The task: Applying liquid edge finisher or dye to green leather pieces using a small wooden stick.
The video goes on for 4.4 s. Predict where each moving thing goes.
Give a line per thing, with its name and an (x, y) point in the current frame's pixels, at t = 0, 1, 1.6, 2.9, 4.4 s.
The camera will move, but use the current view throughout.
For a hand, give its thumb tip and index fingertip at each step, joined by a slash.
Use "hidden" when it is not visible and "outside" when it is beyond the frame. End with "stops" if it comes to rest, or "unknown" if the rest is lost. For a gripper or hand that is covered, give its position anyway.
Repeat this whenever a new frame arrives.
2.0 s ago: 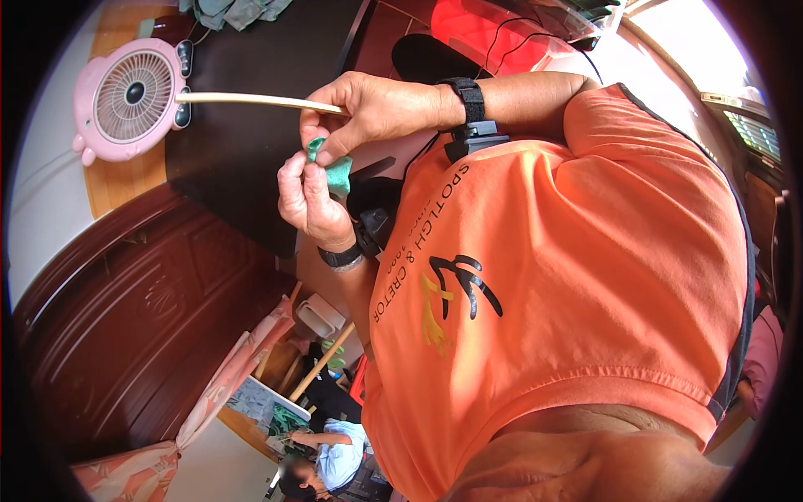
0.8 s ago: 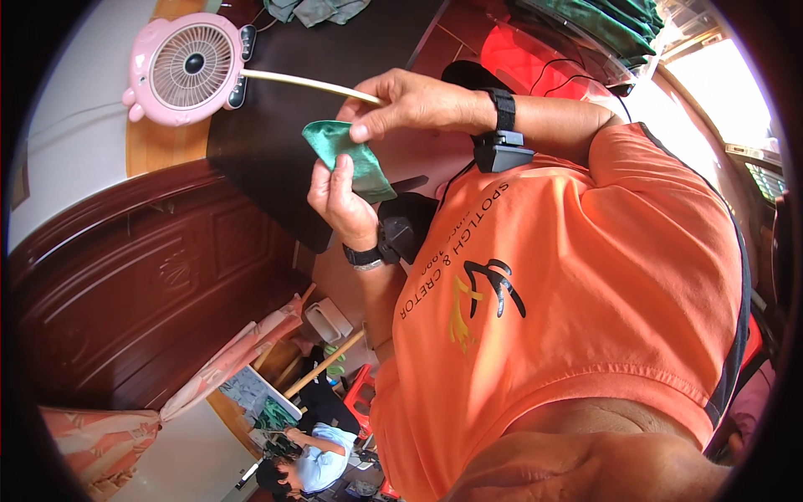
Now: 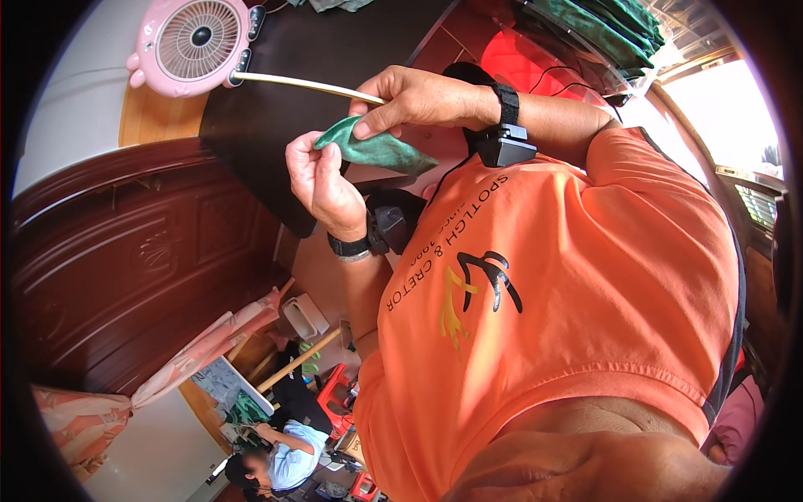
thin wooden stick: (311, 84) (284, 61) (418, 109) (395, 81) (368, 146)
green velvet fabric sleeve: (374, 148) (351, 136) (357, 135) (368, 114) (294, 164)
left hand: (321, 143)/(323, 134) (343, 147)/(350, 131) (351, 148)/(358, 128) (363, 125)/(380, 101) (253, 166)/(272, 156)
right hand: (355, 135)/(357, 136) (337, 60)/(327, 51) (469, 110)/(456, 101) (399, 121)/(398, 118) (424, 143)/(412, 146)

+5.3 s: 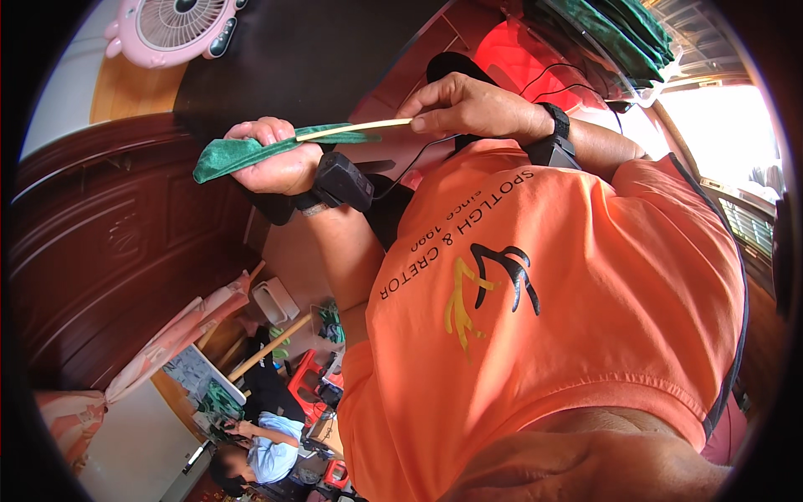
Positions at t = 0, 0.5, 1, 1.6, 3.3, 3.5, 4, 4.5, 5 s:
thin wooden stick: (351, 127) (354, 128) (358, 124) (364, 107) (385, 85) (385, 88) (385, 105) stops
green velvet fabric sleeve: (270, 147) (273, 144) (305, 122) (310, 110) (328, 102) (330, 108) (338, 119) (351, 132) (337, 122)
left hand: (225, 147)/(251, 135) (229, 144)/(257, 130) (267, 115)/(303, 108) (296, 106)/(322, 91) (261, 132)/(266, 102) (261, 135)/(268, 109) (261, 137)/(264, 112) (281, 132)/(291, 114) (250, 141)/(259, 108)
right hand: (416, 127)/(402, 131) (414, 131)/(403, 133) (398, 132)/(395, 137) (380, 110)/(373, 106) (399, 93)/(388, 84) (400, 96)/(389, 87) (402, 109)/(390, 111) (398, 120)/(395, 141) (396, 113)/(389, 113)

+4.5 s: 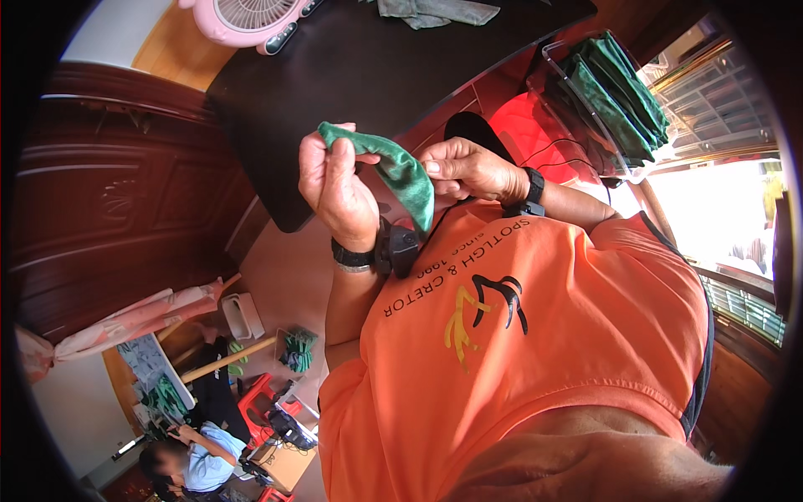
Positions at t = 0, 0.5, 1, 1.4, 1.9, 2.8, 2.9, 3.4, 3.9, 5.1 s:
thin wooden stick: (420, 146) (420, 147) (417, 149) (416, 152) (414, 156) (339, 100) (328, 100) (492, 51) (605, 33) outside
green velvet fabric sleeve: (389, 161) (379, 149) (379, 150) (388, 170) (381, 157) (414, 157) (415, 166) (503, 108) (620, 78) hidden
green velvet sleeve with pale grey reverse: hidden hidden hidden hidden hidden hidden hidden (471, 8) (471, 8) (409, 5)
left hand: (333, 141)/(344, 128) (304, 138)/(318, 112) (308, 141)/(320, 119) (327, 149)/(336, 129) (317, 146)/(338, 134) (377, 125)/(378, 124) (379, 130)/(381, 130) (363, 135)/(377, 130) (351, 146)/(366, 143) (325, 180)/(340, 175)
right hand: (428, 162)/(420, 180) (428, 156)/(419, 154) (429, 159)/(419, 157) (427, 173)/(419, 185) (420, 161)/(418, 164) (383, 130)/(379, 117) (377, 128)/(379, 123) (511, 106)/(506, 92) (623, 66)/(625, 61) outside

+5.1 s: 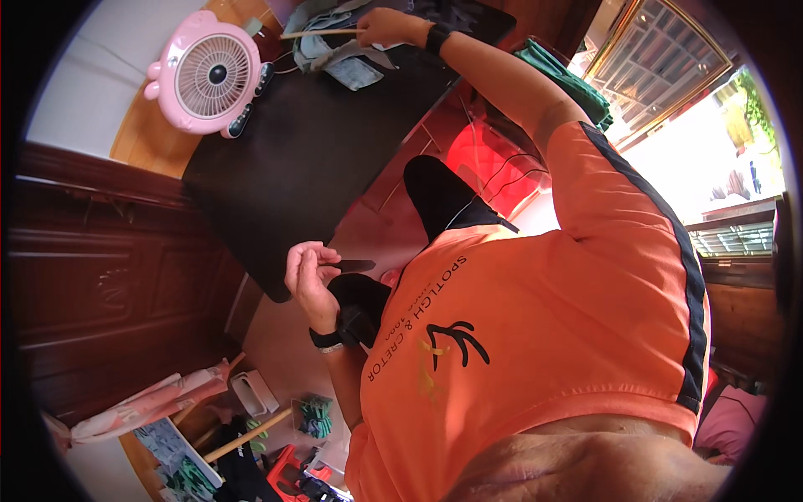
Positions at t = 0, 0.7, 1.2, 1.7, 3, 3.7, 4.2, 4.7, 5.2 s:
thin wooden stick: (322, 33) (330, 214) (301, 181) (310, 191) (309, 219) (295, 208) (295, 215) (296, 186) (305, 180)
green velvet sleeve with pale grey reverse: (351, 67) (301, 187) (331, 214) (339, 207) (334, 200) (322, 178) (311, 179) (310, 191) (335, 206)
left hand: (307, 248)/(319, 242) (297, 183)/(316, 163) (316, 202)/(325, 186) (325, 240)/(324, 226) (325, 225)/(328, 206) (316, 199)/(315, 190) (307, 201)/(312, 186) (315, 206)/(309, 186) (327, 216)/(333, 202)
right hand: (363, 42)/(368, 39) (367, 190)/(361, 182) (339, 200)/(344, 205) (349, 223)/(360, 214) (356, 209)/(350, 201) (344, 200)/(340, 193) (341, 220)/(334, 207) (340, 190)/(343, 181) (344, 188)/(343, 178)

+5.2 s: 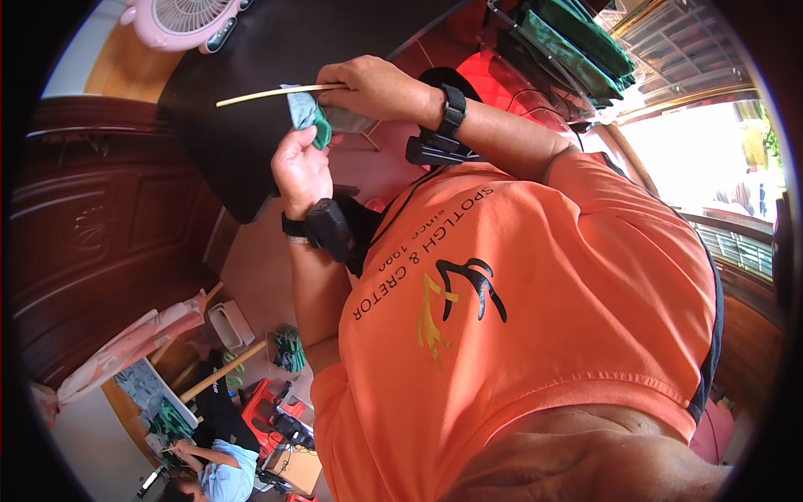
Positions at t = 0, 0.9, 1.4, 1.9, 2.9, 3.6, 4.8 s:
thin wooden stick: (282, 90) (308, 101) (325, 118) (305, 147) (294, 140) (297, 143) (309, 127)
green velvet sleeve with pale grey reverse: (314, 118) (275, 143) (293, 156) (277, 143) (277, 156) (280, 156) (274, 142)
left hand: (303, 128)/(312, 114) (242, 151)/(254, 136) (283, 141)/(297, 144) (268, 128)/(279, 125) (228, 147)/(242, 135) (232, 149)/(247, 133) (242, 134)/(255, 123)
right hand: (325, 98)/(325, 88) (361, 77)/(356, 67) (364, 93)/(366, 87) (326, 147)/(333, 165) (344, 139)/(340, 142) (334, 141)/(328, 155) (335, 130)/(329, 125)

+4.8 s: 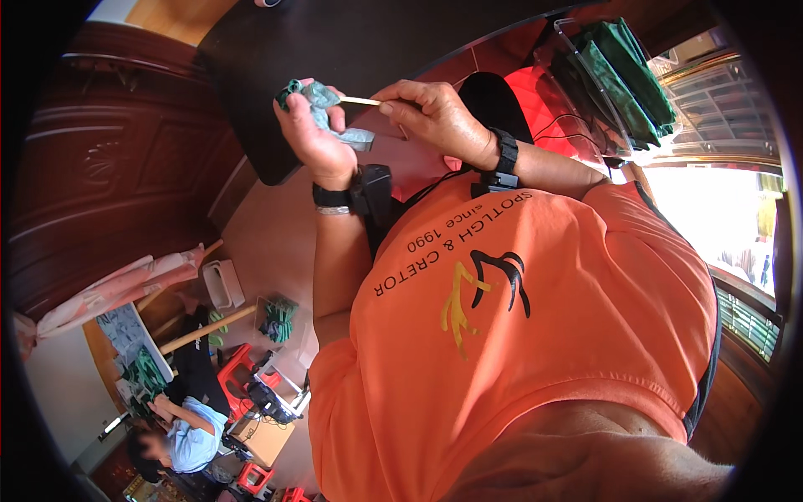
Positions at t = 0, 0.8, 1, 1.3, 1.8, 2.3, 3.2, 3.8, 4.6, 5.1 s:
thin wooden stick: (358, 100) (349, 111) (366, 114) (356, 111) (354, 112) (364, 115) (375, 87) (371, 100) (374, 101) (378, 96)
green velvet sleeve with pale grey reverse: (320, 108) (313, 128) (321, 113) (318, 120) (314, 118) (310, 103) (326, 84) (325, 87) (334, 93) (335, 88)
left hand: (289, 93)/(304, 84) (291, 110)/(306, 98) (340, 104)/(341, 95) (278, 111)/(300, 92) (282, 100)/(299, 95) (342, 96)/(331, 84) (303, 107)/(294, 84) (295, 97)/(307, 84) (302, 103)/(306, 84) (309, 93)/(315, 76)
right hand: (384, 110)/(378, 104) (394, 119)/(388, 117) (385, 121)/(379, 125) (387, 115)/(383, 120) (409, 114)/(403, 110) (389, 119)/(384, 130) (399, 96)/(392, 98) (396, 109)/(394, 120) (400, 109)/(397, 129) (397, 100)/(395, 120)

